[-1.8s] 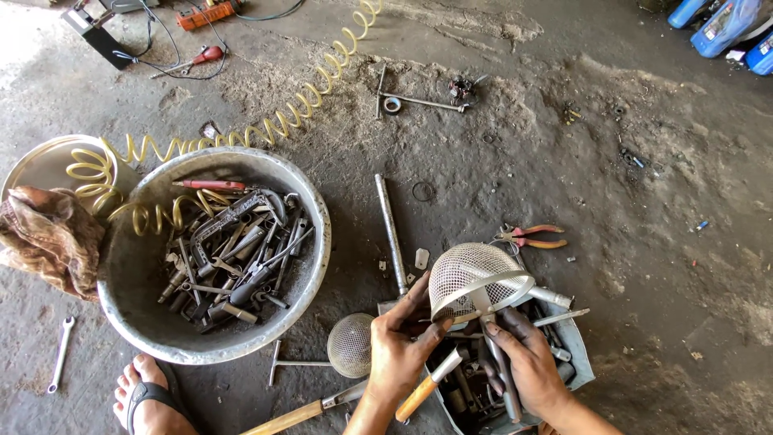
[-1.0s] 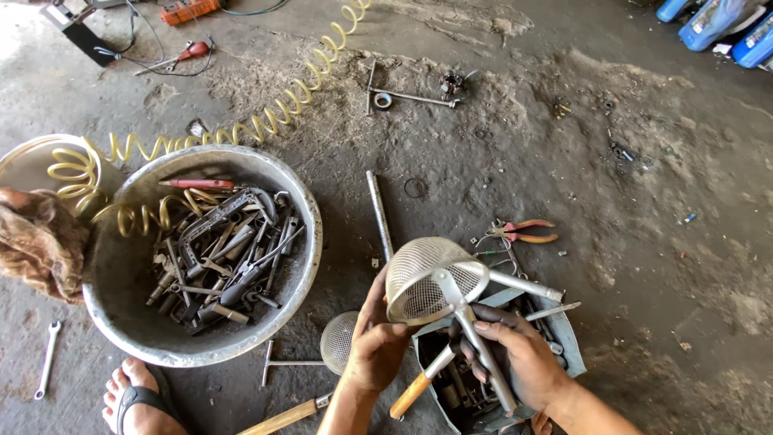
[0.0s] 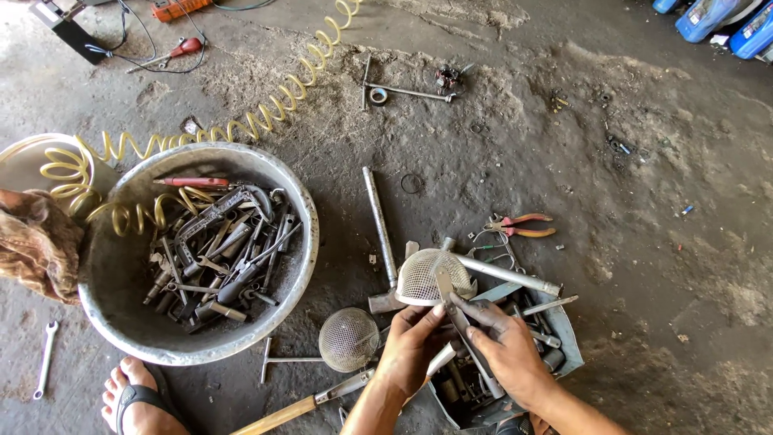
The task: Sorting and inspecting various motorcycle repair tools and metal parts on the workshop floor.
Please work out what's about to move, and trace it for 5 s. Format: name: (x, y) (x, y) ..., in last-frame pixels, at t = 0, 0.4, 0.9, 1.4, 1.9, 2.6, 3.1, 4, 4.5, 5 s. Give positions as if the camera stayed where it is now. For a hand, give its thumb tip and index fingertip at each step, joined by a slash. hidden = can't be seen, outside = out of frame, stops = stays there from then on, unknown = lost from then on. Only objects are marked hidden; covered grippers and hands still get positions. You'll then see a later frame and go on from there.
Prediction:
mesh strainer with metal handle: (438, 286) (426, 279) (418, 272) (407, 262) (388, 258) (388, 258) (390, 261) (408, 280) (407, 276) (397, 266)
left hand: (439, 308)/(450, 304) (426, 299)/(437, 292) (416, 294)/(429, 283) (400, 288)/(412, 277) (382, 284)/(391, 269) (379, 283)/(392, 271) (382, 282)/(394, 269) (393, 285)/(407, 274) (391, 283)/(405, 272) (386, 280)/(399, 270)
right hand: (470, 328)/(456, 298) (458, 331)/(451, 306) (456, 334)/(443, 328) (454, 340)/(439, 337) (458, 341)/(436, 347) (459, 345)/(437, 344) (461, 343)/(436, 346) (451, 351)/(428, 343) (451, 354)/(429, 342) (464, 352)/(435, 343)

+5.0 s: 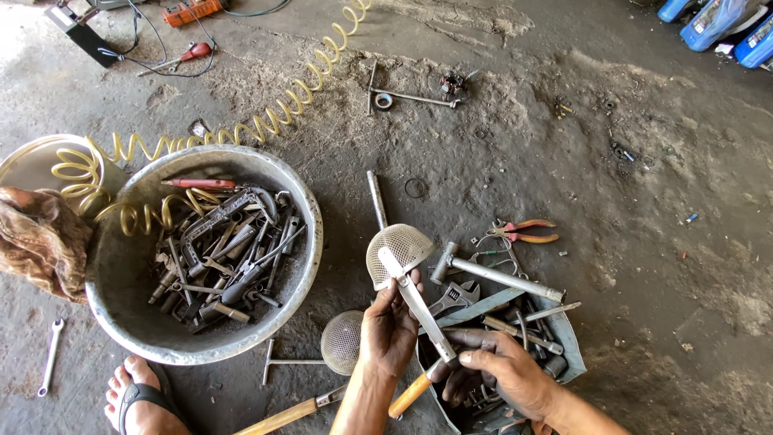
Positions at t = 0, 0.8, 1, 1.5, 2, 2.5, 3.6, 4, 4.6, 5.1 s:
mesh strainer with metal handle: (400, 265) (430, 273) (428, 276) (481, 247) (627, 259) (593, 279) stops
orange wooden handle with metal tip: (415, 388) (415, 388) (415, 388) (415, 388) (420, 384) (441, 372) (453, 357) (458, 354) stops
left hand: (388, 283)/(401, 274) (407, 292)/(435, 282) (407, 296)/(431, 285) (423, 305)/(428, 298) (449, 376)/(442, 349) (428, 347)/(432, 333) (423, 319)/(435, 310) (442, 338)/(450, 316) (439, 332)/(452, 314) (440, 331)/(457, 318)
right hand: (465, 355)/(437, 346) (458, 340)/(460, 348) (460, 341)/(459, 347) (494, 315)/(487, 319) (604, 289)/(609, 298) (561, 292)/(569, 283) (469, 342)/(438, 354) (476, 333)/(444, 350) (473, 341)/(446, 342) (465, 350)/(448, 339)

